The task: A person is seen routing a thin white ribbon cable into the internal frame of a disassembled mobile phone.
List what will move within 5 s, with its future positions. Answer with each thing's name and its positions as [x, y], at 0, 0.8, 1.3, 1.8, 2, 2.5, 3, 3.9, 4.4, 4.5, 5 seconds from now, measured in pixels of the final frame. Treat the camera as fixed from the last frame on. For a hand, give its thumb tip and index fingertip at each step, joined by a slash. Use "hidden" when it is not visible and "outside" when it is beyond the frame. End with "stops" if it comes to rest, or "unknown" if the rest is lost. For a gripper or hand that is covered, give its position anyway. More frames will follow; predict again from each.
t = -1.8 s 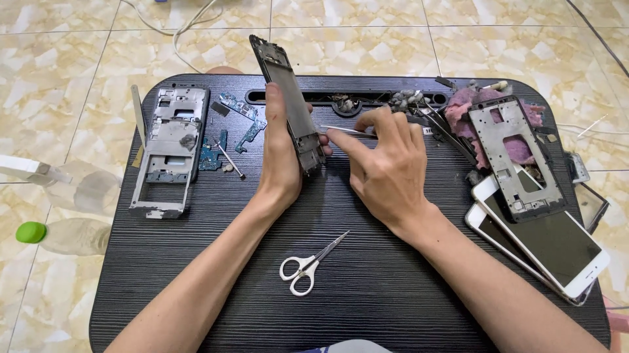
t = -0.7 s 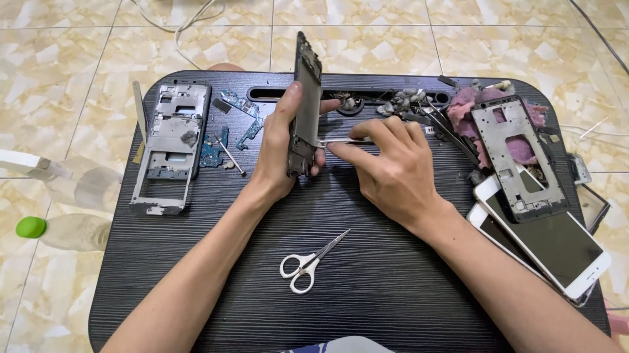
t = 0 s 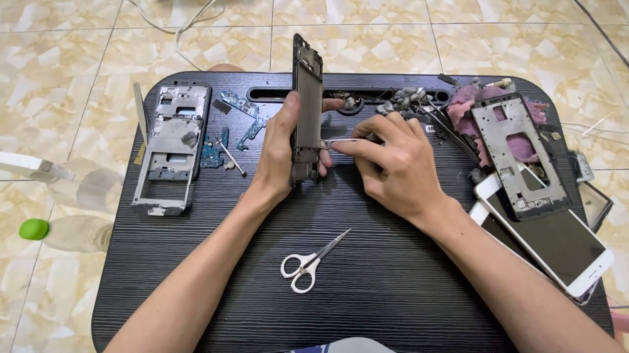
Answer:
metal tweezers: [356, 140] [360, 131] [356, 139] [356, 139] [355, 138] [355, 141] [354, 142] [349, 146] [348, 151] stops
left hand: [288, 89]/[339, 95] [289, 85]/[339, 98] [292, 91]/[331, 93] [292, 89]/[338, 92] [288, 87]/[333, 93] [292, 89]/[335, 102] [290, 91]/[333, 101] [294, 80]/[336, 94] [301, 85]/[341, 102] [296, 86]/[336, 101] [301, 84]/[339, 108]
right hand: [355, 143]/[338, 149] [365, 132]/[345, 138] [353, 141]/[337, 146] [357, 143]/[341, 148] [356, 141]/[337, 146] [353, 145]/[338, 149] [353, 146]/[340, 151] [353, 146]/[350, 148] [346, 157]/[349, 167] [344, 158]/[349, 168] [350, 160]/[352, 163]

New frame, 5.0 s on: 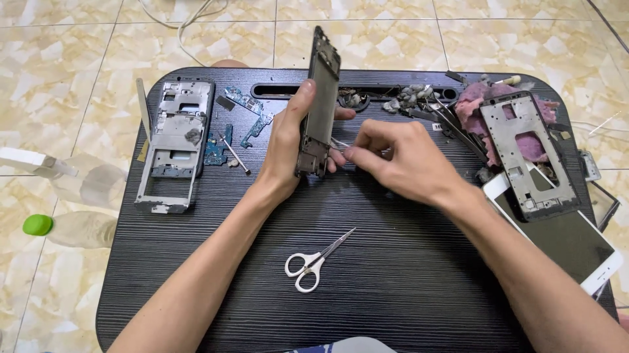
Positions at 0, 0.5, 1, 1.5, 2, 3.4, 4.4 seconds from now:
black disassembled phone: [319, 101] [324, 102] [325, 99] [321, 99] [322, 107] [320, 114] [314, 115]
metal tweezers: [354, 149] [364, 139] [362, 134] [359, 134] [364, 141] [362, 143] [356, 141]
left hand: [306, 79]/[343, 104] [310, 82]/[341, 97] [320, 87]/[339, 103] [314, 83]/[332, 95] [309, 82]/[337, 99] [308, 96]/[337, 113] [299, 97]/[327, 114]
right hand: [354, 156]/[357, 160] [355, 146]/[362, 144] [360, 139]/[362, 137] [347, 135]/[356, 134] [349, 145]/[357, 144] stops

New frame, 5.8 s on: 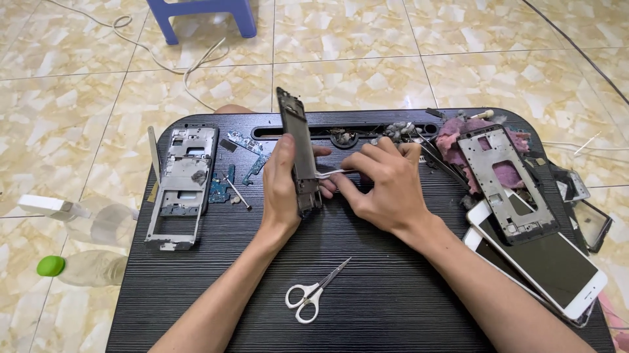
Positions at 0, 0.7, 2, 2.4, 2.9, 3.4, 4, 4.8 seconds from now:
black disassembled phone: [300, 151] [300, 153] [304, 153] [307, 155] [307, 159] [301, 157] [301, 159] [304, 163]
left hand: [286, 135]/[317, 144] [284, 136]/[317, 147] [292, 141]/[317, 146] [297, 143]/[316, 144] [298, 144]/[314, 146] [287, 142]/[312, 146] stops
right hand: [333, 172]/[344, 172] [335, 174]/[344, 177] [342, 169]/[339, 167] [341, 178]/[342, 181] [342, 182]/[339, 182] [335, 176]/[339, 173] [337, 179]/[341, 177] [339, 183]/[344, 185]

